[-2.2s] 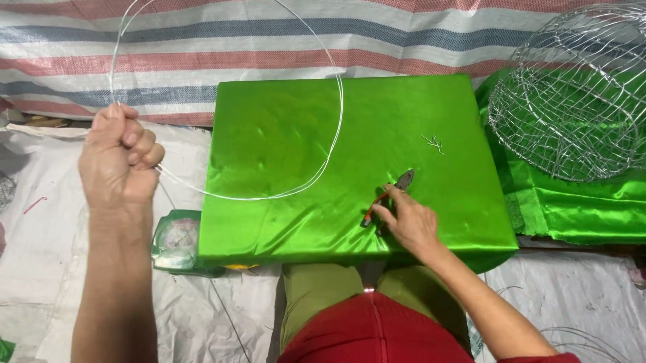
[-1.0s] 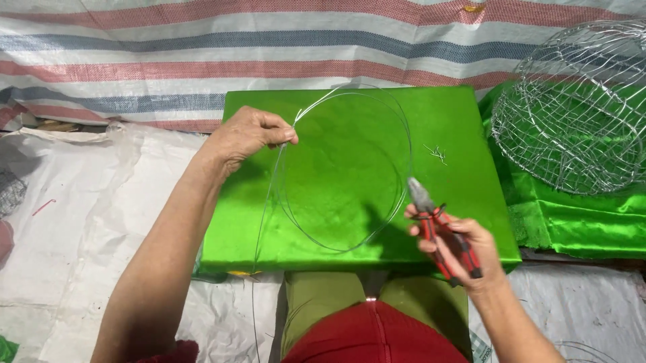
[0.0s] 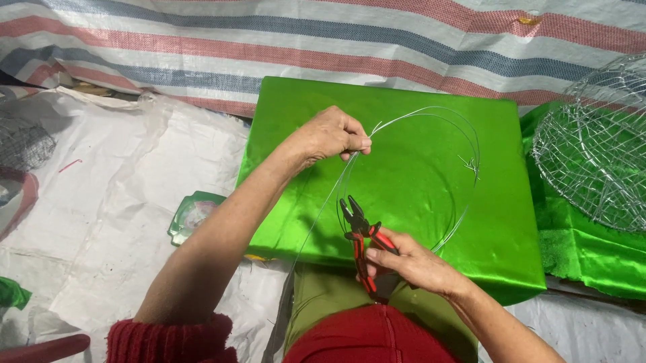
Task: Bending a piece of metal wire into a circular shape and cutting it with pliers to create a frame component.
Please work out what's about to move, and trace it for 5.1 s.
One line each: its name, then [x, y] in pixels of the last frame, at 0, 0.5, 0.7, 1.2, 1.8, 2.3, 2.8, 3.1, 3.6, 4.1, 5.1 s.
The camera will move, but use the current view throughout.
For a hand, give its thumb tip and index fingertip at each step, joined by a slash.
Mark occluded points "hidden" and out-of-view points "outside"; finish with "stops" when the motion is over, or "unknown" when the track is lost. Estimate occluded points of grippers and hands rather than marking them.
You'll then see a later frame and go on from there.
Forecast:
thin silver wire loop: [408, 184] [413, 189] [413, 192] [414, 195] [420, 202] [420, 205] [421, 205] [409, 202] [402, 212] [406, 216] [417, 205]
red and black pliers: [367, 241] [378, 236] [379, 235] [376, 250] [384, 239] [386, 237] [383, 236] [381, 253] [371, 251] [365, 272] [383, 263]
left hand: [367, 144]/[368, 148] [373, 148]/[374, 152] [374, 150]/[376, 155] [376, 152]/[377, 157] [379, 158]/[379, 164] [375, 161]/[376, 169] [371, 161]/[372, 168] [361, 160]/[362, 166] [354, 167]/[350, 171] [362, 166]/[358, 172] [358, 165]/[365, 172]
right hand: [366, 254]/[360, 257] [378, 248]/[378, 247] [381, 246]/[384, 250] [380, 262]/[376, 265] [383, 253]/[383, 256] [393, 253]/[390, 247] [389, 254]/[390, 253] [380, 256]/[360, 254] [372, 268]/[358, 254] [372, 296]/[370, 290] [387, 281]/[384, 286]

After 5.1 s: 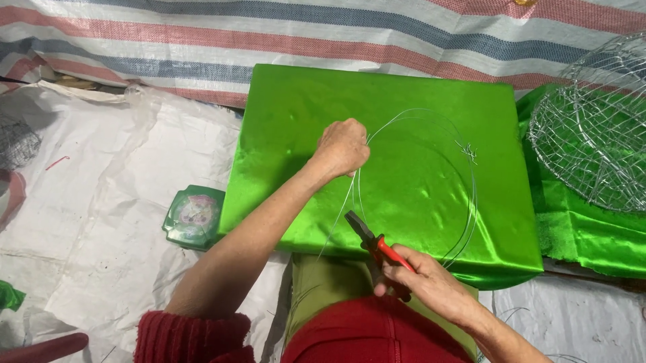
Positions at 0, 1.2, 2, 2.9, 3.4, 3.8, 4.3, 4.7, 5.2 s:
thin silver wire loop: [414, 192] [425, 194] [427, 192] [423, 197] [425, 198] [429, 198] [432, 198] stops
red and black pliers: [381, 250] [384, 230] [391, 224] [387, 209] [382, 209] [382, 213] [385, 212] [382, 212] [384, 217]
left hand: [353, 153]/[360, 160] [370, 160]/[372, 159] [373, 155]/[376, 159] [368, 157]/[369, 162] [366, 161]/[367, 164] [369, 164]/[373, 167] [371, 162]/[377, 166] stops
right hand: [385, 268]/[382, 273] [393, 248]/[398, 257] [400, 245]/[404, 250] [392, 230]/[394, 236] [392, 229]/[395, 237] [392, 238]/[392, 234] [400, 233]/[400, 237] [400, 238]/[386, 209] [399, 242]/[386, 217]

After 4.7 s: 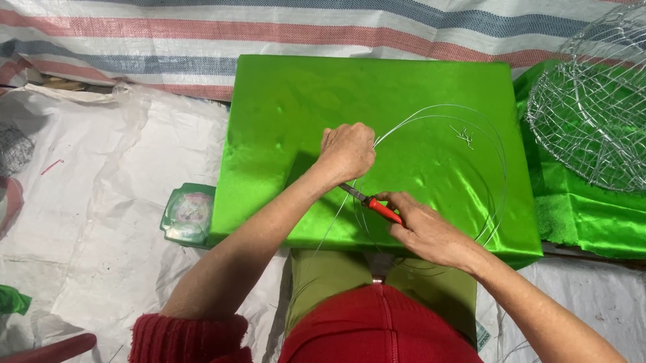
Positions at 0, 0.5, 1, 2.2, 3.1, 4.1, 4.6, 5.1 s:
thin silver wire loop: [429, 189] [429, 192] [431, 193] [390, 173] [384, 152] [409, 201] [406, 210] [404, 209]
red and black pliers: [374, 205] [378, 210] [377, 211] [398, 206] [399, 181] stops
left hand: [362, 154]/[366, 159] [365, 156]/[371, 160] [364, 157]/[369, 163] [328, 136]/[329, 140] [306, 135]/[312, 138] [421, 151]/[406, 172] [391, 138]/[397, 167] [359, 149]/[369, 179]
right hand: [394, 230]/[380, 201] [394, 234]/[380, 209] [382, 233]/[382, 222] [401, 225]/[399, 216] [469, 162]/[457, 155] [442, 163]/[439, 128] [441, 163]/[440, 158] [441, 157]/[431, 153]

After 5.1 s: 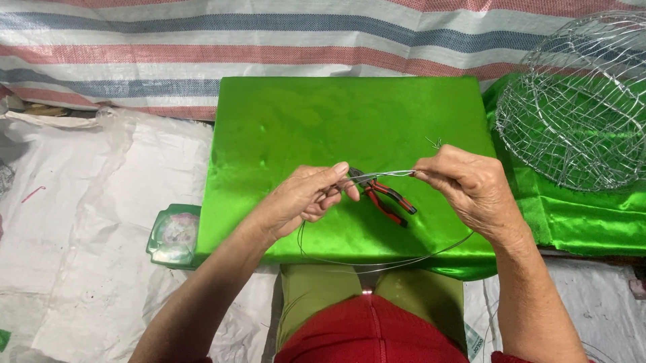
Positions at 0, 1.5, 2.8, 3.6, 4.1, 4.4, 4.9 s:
thin silver wire loop: [387, 220] [367, 224] [367, 227] [365, 229] [365, 231] [363, 231] [354, 172]
left hand: [340, 164]/[352, 193] [334, 181]/[340, 195] [335, 197]/[338, 187] [331, 193]/[337, 190] [331, 197]/[337, 192] [325, 199]/[331, 195] [265, 140]/[274, 141]
right hand: [417, 168]/[408, 165] [405, 166]/[399, 163] [406, 180]/[410, 162] [406, 176]/[406, 174] [419, 174]/[412, 186] [421, 178]/[422, 190] [512, 133]/[510, 144]

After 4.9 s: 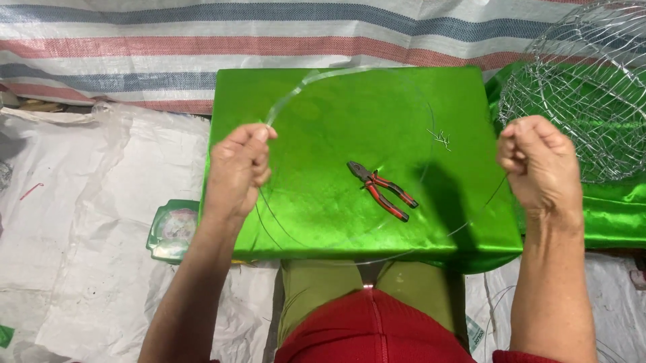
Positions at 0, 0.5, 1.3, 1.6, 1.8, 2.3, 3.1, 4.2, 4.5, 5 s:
thin silver wire loop: [353, 166] [344, 123] [352, 192] [345, 192] [344, 191] [347, 197] [344, 210] [356, 183] [353, 194] [352, 216]
left hand: [262, 134]/[272, 135] [244, 113]/[249, 113] [283, 160]/[294, 159] [276, 153]/[287, 150] [275, 150]/[285, 147] [290, 159]/[301, 158] [295, 153]/[303, 156] [299, 140]/[308, 148] [318, 159]/[334, 167] [305, 157]/[317, 163]
right hand: [516, 125]/[514, 137] [515, 132]/[506, 138] [453, 176]/[441, 161] [440, 175]/[426, 164] [435, 176]/[423, 158] [425, 165]/[421, 166] [520, 100]/[528, 116] [423, 142]/[440, 111] [436, 129]/[439, 135] [423, 160]/[412, 159]

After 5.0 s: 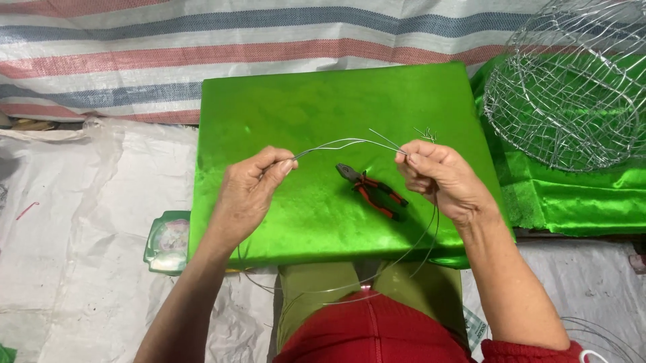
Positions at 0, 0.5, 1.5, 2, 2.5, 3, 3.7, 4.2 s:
thin silver wire loop: [339, 218] [325, 231] [343, 183] [347, 191] [350, 193] [352, 203] [357, 220] [367, 230]
left hand: [287, 162]/[301, 168] [288, 175]/[301, 177] [298, 144]/[311, 142] [312, 158]/[331, 156] [309, 159]/[327, 158] [305, 170]/[326, 165] [314, 205]/[340, 191] [329, 210]/[364, 196]
right hand: [408, 157]/[397, 157] [439, 123]/[432, 119] [404, 153]/[411, 149] [387, 131]/[408, 132] [393, 135]/[407, 132] [399, 149]/[395, 161] [396, 181]/[372, 194] [377, 198]/[377, 204]

